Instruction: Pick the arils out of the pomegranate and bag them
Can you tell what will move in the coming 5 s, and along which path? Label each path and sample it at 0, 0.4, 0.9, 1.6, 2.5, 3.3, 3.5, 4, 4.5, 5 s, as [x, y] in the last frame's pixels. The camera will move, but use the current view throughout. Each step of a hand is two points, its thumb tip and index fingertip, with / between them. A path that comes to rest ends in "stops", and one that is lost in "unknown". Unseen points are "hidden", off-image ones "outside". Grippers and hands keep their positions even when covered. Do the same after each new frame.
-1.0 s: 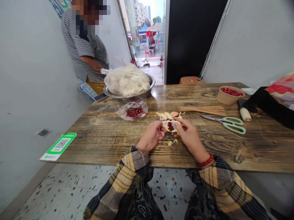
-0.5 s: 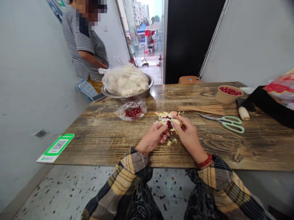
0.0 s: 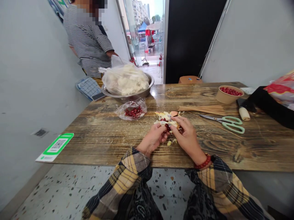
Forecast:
left hand: [171, 127]/[169, 127] [169, 129]/[171, 127] [174, 127]/[170, 128] [165, 123]/[167, 125] [132, 100]/[133, 101] [159, 123]/[157, 129] [159, 122]/[158, 118] [160, 120]/[167, 122] [163, 121]/[166, 125] [175, 136]/[167, 122]
right hand: [173, 126]/[170, 118] [176, 124]/[173, 117] [174, 124]/[173, 116] [177, 121]/[176, 115] unknown

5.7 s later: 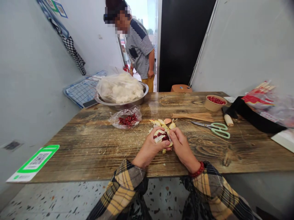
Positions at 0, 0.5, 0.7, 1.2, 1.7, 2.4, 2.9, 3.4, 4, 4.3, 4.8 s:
pomegranate chunk: [162, 137] [162, 136] [161, 136] [160, 135] [159, 134] [157, 131] [163, 137] [164, 142] [161, 140] [167, 132] [166, 131]
piece of pomegranate rind: hidden hidden [170, 134] [171, 132] [171, 132] [180, 129] [172, 126] [172, 126] [172, 126] hidden hidden
left hand: [171, 143]/[165, 131] [170, 141]/[164, 129] [170, 141]/[163, 128] [168, 140]/[162, 127] [165, 139]/[162, 126] [160, 133]/[158, 123] [166, 139]/[165, 126] [157, 132]/[165, 125] [150, 127]/[164, 126] [156, 129]/[165, 129] [161, 132]/[163, 129]
right hand: [171, 132]/[168, 136] [174, 132]/[169, 133] [175, 131]/[170, 133] [175, 130]/[171, 132] [174, 129]/[171, 131] [183, 125]/[179, 124] [173, 139]/[167, 127] [167, 152]/[163, 129] [162, 150]/[159, 132] [166, 139]/[167, 127] [165, 138]/[167, 126]

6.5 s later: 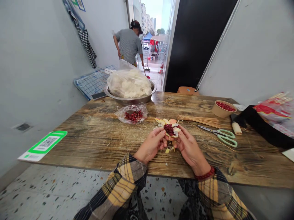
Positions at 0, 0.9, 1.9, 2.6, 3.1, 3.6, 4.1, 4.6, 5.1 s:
left hand: [169, 131]/[168, 133] [167, 129]/[168, 132] [169, 135]/[170, 132] [168, 130]/[166, 135] [168, 134]/[167, 134] [163, 128]/[166, 132] [166, 129]/[165, 133] [169, 131]/[166, 133] [167, 134]/[168, 133]
right hand: [178, 132]/[176, 125] [175, 135]/[176, 126] [174, 135]/[173, 127] [172, 136]/[174, 125] [174, 136]/[174, 126] [179, 132]/[175, 129] stops

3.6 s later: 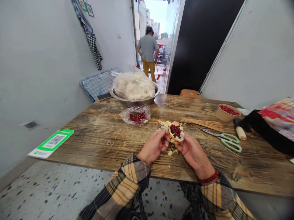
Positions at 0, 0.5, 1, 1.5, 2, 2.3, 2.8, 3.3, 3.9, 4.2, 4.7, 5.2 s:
pomegranate chunk: [176, 132] [174, 136] [174, 137] [174, 135] [174, 137] [174, 137] [174, 137] [174, 137] [175, 137] [175, 137] [175, 138] [174, 139]
left hand: [167, 130]/[169, 135] [170, 132]/[168, 136] [172, 134]/[169, 136] [170, 136]/[171, 136] [170, 133]/[170, 136] [169, 133]/[169, 137] [171, 133]/[169, 138] [167, 133]/[169, 136] [172, 135]/[170, 138] [167, 132]/[170, 136] [170, 133]/[169, 136] [170, 132]/[169, 138]

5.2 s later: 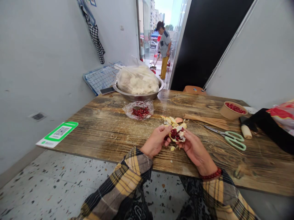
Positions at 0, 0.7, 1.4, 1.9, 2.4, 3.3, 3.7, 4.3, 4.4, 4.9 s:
pomegranate chunk: [177, 134] [177, 135] [178, 134] [182, 132] [183, 132] [185, 132] [185, 132] [185, 133] [186, 133] [186, 128]
clear plastic bag of arils: [140, 111] [140, 111] [140, 111] [140, 111] [140, 111] [140, 110] [136, 107] [130, 119] [131, 119] [127, 118]
handful of red arils: [166, 137] [166, 134] [166, 135] [157, 127] hidden hidden hidden hidden hidden hidden
left hand: [174, 127]/[172, 133] [170, 127]/[172, 132] [172, 129]/[173, 132] [153, 119]/[160, 122] [137, 96]/[141, 99] [137, 118]/[137, 113] [130, 104]/[129, 108] [126, 119]/[127, 118] [126, 121]/[126, 117] [167, 123]/[165, 120]
right hand: [182, 133]/[178, 130] [183, 132]/[178, 130] [184, 132]/[179, 131] [187, 130]/[183, 130] [189, 131]/[184, 130] [191, 130]/[186, 129] [192, 130]/[187, 130] [191, 132]/[187, 130] [192, 132]/[188, 130] [196, 126]/[188, 128]

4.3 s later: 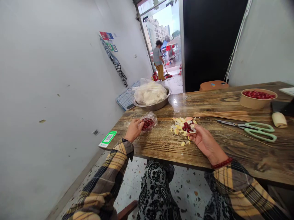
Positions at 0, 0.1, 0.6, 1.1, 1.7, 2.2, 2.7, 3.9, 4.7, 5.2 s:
left hand: [144, 123]/[145, 123] [144, 124]/[144, 122] [170, 122]/[170, 120] [179, 122]/[180, 123] [182, 127]/[181, 126] [184, 126]/[183, 128] [184, 128]/[183, 127] [184, 130]/[183, 130] [181, 128]/[182, 129] [181, 130]/[181, 129]

